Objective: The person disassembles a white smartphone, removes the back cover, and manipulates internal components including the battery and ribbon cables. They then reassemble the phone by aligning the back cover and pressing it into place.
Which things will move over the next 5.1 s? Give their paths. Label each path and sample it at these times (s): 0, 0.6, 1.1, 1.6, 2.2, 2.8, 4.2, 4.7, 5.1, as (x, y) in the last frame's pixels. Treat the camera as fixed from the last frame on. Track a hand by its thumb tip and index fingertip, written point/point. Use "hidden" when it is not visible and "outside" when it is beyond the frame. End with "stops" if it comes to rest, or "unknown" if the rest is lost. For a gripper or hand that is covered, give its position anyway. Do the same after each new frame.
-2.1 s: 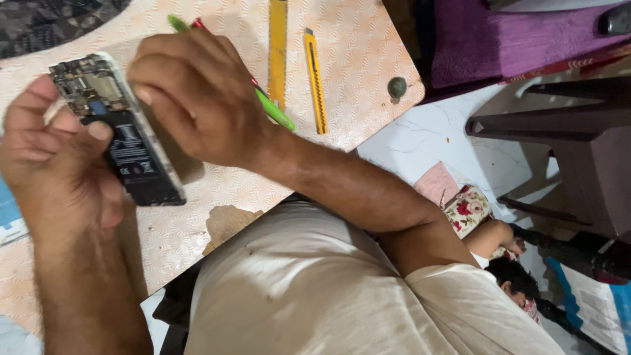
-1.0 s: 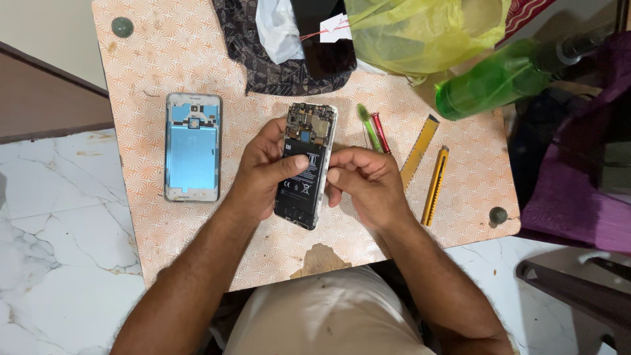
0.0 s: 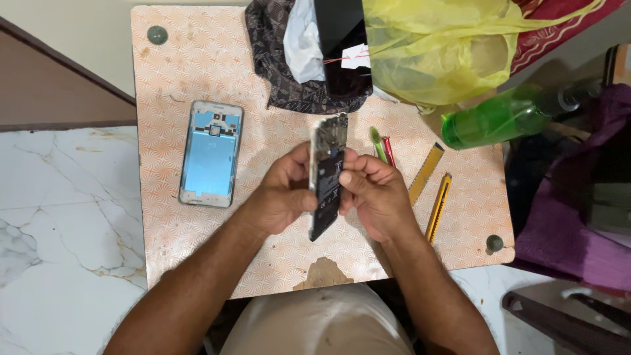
white smartphone with exposed battery: (327, 176) (327, 177) (332, 193) (332, 193) (335, 186) stops
left hand: (315, 199)/(337, 153) (321, 194)/(332, 152) (306, 199)/(351, 165) (300, 194)/(349, 166) (328, 203)/(344, 145) (338, 212)/(338, 138) (348, 216)/(333, 139) stops
right hand: (346, 175)/(341, 167) (342, 180)/(343, 175) (341, 191)/(334, 175) (341, 198)/(333, 181) (338, 194)/(340, 175) (343, 192)/(345, 181) (350, 184)/(349, 183) (351, 187)/(350, 187) (352, 190)/(349, 189)

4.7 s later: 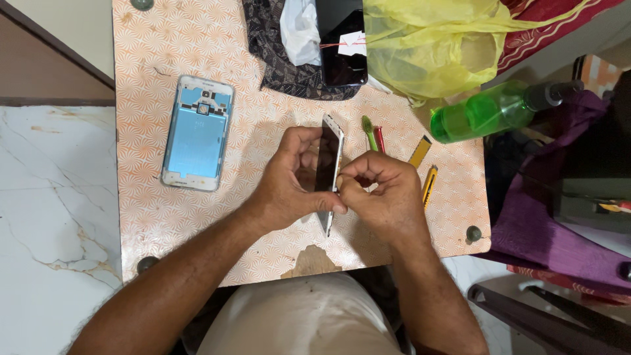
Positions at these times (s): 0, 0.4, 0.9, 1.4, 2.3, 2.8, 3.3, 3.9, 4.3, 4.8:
left hand: (344, 209)/(326, 134) (345, 210)/(325, 134) (346, 210)/(326, 134) (345, 209)/(326, 134) (347, 208)/(326, 135) (345, 206)/(325, 137) (345, 207)/(325, 136) (345, 206)/(325, 137) (346, 206)/(325, 135) (340, 194)/(327, 137)

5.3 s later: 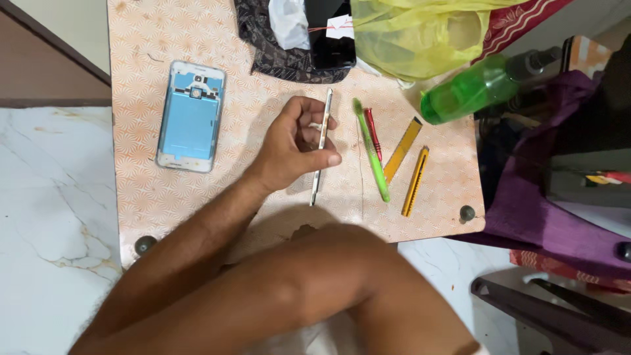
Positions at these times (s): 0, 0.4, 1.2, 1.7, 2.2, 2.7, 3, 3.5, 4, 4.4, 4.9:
white smartphone with exposed battery: (321, 147) (326, 137) (298, 149) (304, 132) (305, 139) stops
left hand: (335, 156)/(325, 111) (338, 143)/(330, 110) (296, 129)/(296, 113) (285, 120)/(283, 94) (309, 121)/(308, 104) (309, 121)/(312, 106) (309, 121)/(312, 105) stops
right hand: (121, 353)/(102, 341) outside (330, 148)/(321, 140) (329, 142)/(327, 131) (326, 138)/(323, 134) (323, 144)/(322, 137) (323, 143)/(322, 137) (322, 142)/(321, 137) (321, 144)/(321, 138) (321, 144)/(323, 139) (326, 147)/(327, 141)

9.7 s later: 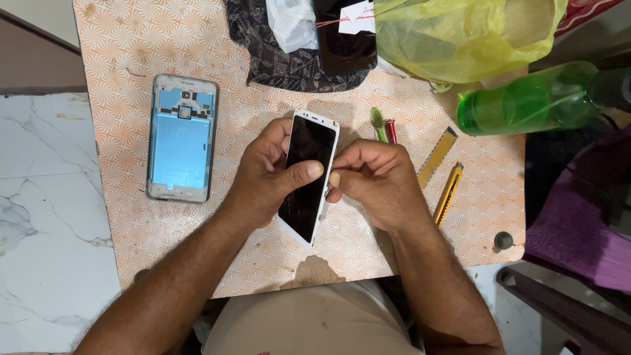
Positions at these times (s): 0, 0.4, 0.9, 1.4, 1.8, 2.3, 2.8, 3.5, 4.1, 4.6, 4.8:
left hand: (318, 166)/(317, 133) (318, 167)/(318, 132) (317, 170)/(318, 138) (317, 171)/(320, 141) (315, 173)/(318, 139) (314, 172)/(320, 142) (313, 169)/(319, 141) (315, 166)/(316, 136) (317, 166)/(316, 131) (321, 161)/(315, 134) (316, 153)/(311, 127)
right hand: (332, 177)/(333, 173) (332, 176)/(333, 173) (332, 179)/(333, 176) (331, 180)/(331, 175) (330, 181)/(330, 176) (328, 184)/(330, 180) (326, 189)/(328, 181) (335, 185)/(329, 176) (334, 177)/(332, 171) (337, 164)/(333, 162) (355, 185)/(336, 174)

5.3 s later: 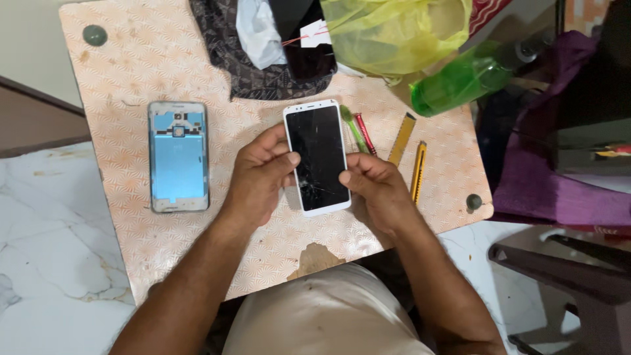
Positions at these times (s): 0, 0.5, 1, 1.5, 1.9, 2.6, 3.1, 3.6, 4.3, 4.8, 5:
white smartphone with exposed battery: (317, 158) (308, 151) (303, 164) (301, 162) (304, 162) (286, 163) (304, 180) (308, 177) (307, 167) stops
left hand: (297, 157)/(304, 126) (315, 176)/(299, 121) (307, 176)/(311, 131) (304, 176)/(308, 131) (307, 178)/(309, 130) (285, 159)/(313, 132) (291, 165)/(332, 153) (295, 167)/(332, 151) (293, 170)/(317, 148) (298, 167)/(315, 148) (292, 166)/(310, 148)
right hand: (343, 176)/(333, 169) (329, 175)/(322, 166) (423, 213)/(496, 47) (388, 237)/(431, 141) (397, 229)/(436, 130) (399, 232)/(430, 145) (391, 218)/(420, 137) (368, 230)/(386, 164) (324, 168)/(332, 143) (316, 150)/(322, 146) (330, 141)/(342, 118)

